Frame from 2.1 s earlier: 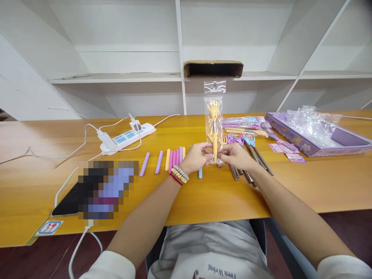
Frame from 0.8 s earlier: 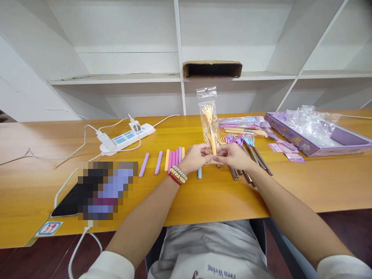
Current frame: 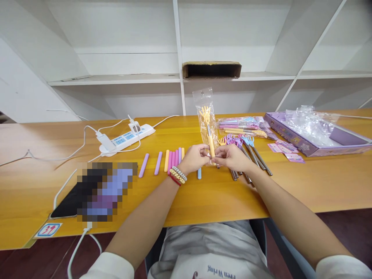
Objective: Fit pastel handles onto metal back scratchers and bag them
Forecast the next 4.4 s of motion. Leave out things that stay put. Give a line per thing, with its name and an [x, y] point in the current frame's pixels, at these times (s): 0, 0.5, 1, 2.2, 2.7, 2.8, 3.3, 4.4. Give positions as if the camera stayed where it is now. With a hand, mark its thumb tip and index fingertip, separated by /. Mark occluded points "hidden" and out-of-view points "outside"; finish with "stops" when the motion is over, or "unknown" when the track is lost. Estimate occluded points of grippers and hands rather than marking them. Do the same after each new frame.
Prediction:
yellow back scratcher in a clear bag: [208, 129] [192, 133] [185, 134] [190, 134] [193, 136] [195, 136] stops
left hand: [210, 160]/[214, 153] [203, 141]/[199, 143] [194, 138]/[189, 139] [199, 142]/[193, 145] [203, 146]/[197, 149] [205, 147]/[199, 151] stops
right hand: [214, 161]/[217, 161] [221, 142]/[218, 150] [231, 141]/[229, 145] [221, 152]/[220, 152] [229, 146]/[227, 147] [228, 147]/[226, 147] [265, 144]/[269, 141] [267, 148]/[271, 147]

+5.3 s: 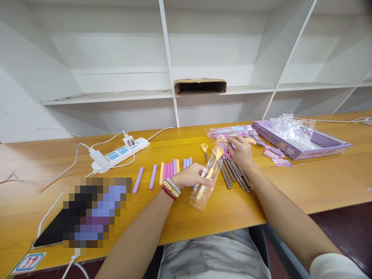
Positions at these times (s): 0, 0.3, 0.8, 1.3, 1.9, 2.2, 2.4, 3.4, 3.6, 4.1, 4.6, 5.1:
yellow back scratcher in a clear bag: [205, 166] [211, 174] [210, 172] stops
pink label card: [224, 145] [235, 138] [240, 138] [241, 137] [241, 135] [241, 137] [239, 138] [233, 143] [233, 145] [232, 143] [232, 142] [228, 143]
right hand: [229, 143]/[224, 140] [235, 139]/[234, 137] [240, 140]/[241, 138] [242, 140]/[243, 135] [242, 138]/[244, 132] [241, 140]/[243, 132] [241, 141]/[241, 132] [239, 143]/[236, 141] [239, 145]/[237, 142] [237, 144]/[236, 140] [237, 142]/[237, 139] [234, 141]/[233, 138]

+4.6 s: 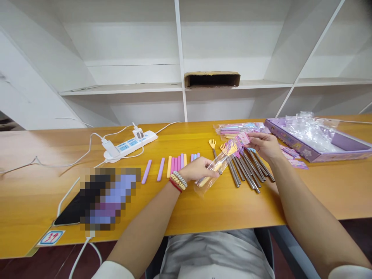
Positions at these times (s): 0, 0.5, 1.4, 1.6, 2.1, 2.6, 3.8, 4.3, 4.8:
yellow back scratcher in a clear bag: [219, 164] [219, 166] [220, 168] [220, 168] [219, 168] [220, 169] [218, 168] [213, 149] [196, 143]
pink label card: [242, 139] [238, 139] [239, 143] [238, 144] [238, 143] [239, 145] [239, 144] [222, 119] [185, 112]
left hand: [220, 176]/[219, 175] [223, 177]/[217, 178] [223, 179]/[212, 179] [222, 180]/[212, 179] [221, 180]/[213, 180] [221, 180]/[211, 179] [220, 178]/[216, 179] [217, 161]/[211, 164] [204, 146]/[202, 151]
right hand: [249, 138]/[248, 136] [245, 138]/[244, 134] [238, 142]/[241, 138] [236, 142]/[238, 145] [236, 142]/[237, 146] [237, 142]/[237, 147] [239, 147]/[239, 147] [239, 145]/[239, 136] [215, 187]/[207, 160]

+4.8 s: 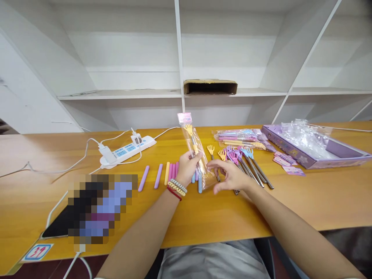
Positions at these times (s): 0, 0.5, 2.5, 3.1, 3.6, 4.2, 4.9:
yellow back scratcher in a clear bag: [195, 150] [199, 146] [231, 137] [242, 140] [243, 143] stops
pink label card: [185, 119] [195, 117] hidden hidden hidden hidden hidden
left hand: [203, 153]/[201, 158] [211, 157]/[208, 158] [210, 166]/[212, 166] [211, 169]/[211, 167] [224, 187]/[224, 175] [223, 188]/[224, 179] [219, 176]/[220, 171]
right hand: [214, 195]/[206, 167] [211, 172]/[212, 172] [224, 135]/[226, 139] [241, 142]/[249, 148] [266, 148]/[265, 151] [272, 148]/[271, 150] [276, 150]/[278, 148]

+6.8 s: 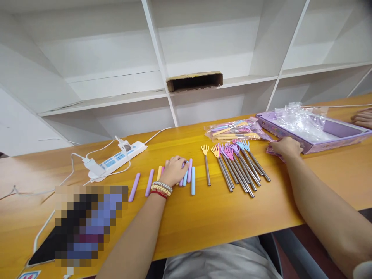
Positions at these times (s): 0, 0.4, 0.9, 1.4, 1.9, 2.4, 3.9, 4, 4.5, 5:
metal back scratcher with yellow claw: [207, 164] [207, 164] [207, 164] [207, 164] [207, 164] [207, 164] [214, 136] [216, 128] [215, 139] [211, 146]
left hand: [189, 163]/[188, 163] [189, 163]/[188, 163] [188, 163]/[188, 163] [188, 163]/[188, 163] [188, 163]/[186, 164] [188, 162]/[187, 165] [192, 158]/[188, 166] [190, 157]/[188, 163] [178, 158]/[176, 161] [173, 160]/[171, 162]

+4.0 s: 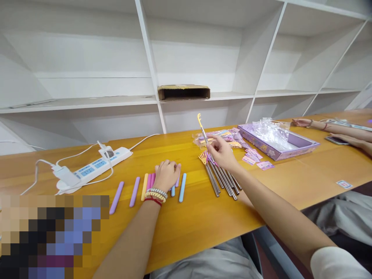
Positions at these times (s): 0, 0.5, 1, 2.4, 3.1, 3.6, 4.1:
metal back scratcher with yellow claw: [205, 137] [203, 147] [200, 154] [210, 151] stops
pastel yellow handle: hidden [165, 181] [165, 181] hidden hidden [182, 170] hidden
left hand: [179, 164]/[177, 170] [167, 166]/[165, 169] [162, 167]/[160, 169] [187, 167]/[189, 162] [186, 168]/[187, 163] [186, 168]/[186, 161] [189, 169]/[192, 168]
right hand: [208, 146]/[206, 141] [204, 154]/[206, 156] [198, 163]/[203, 160] [207, 147]/[204, 153] [207, 148]/[202, 154] [207, 151]/[200, 157] [201, 156]/[195, 161]

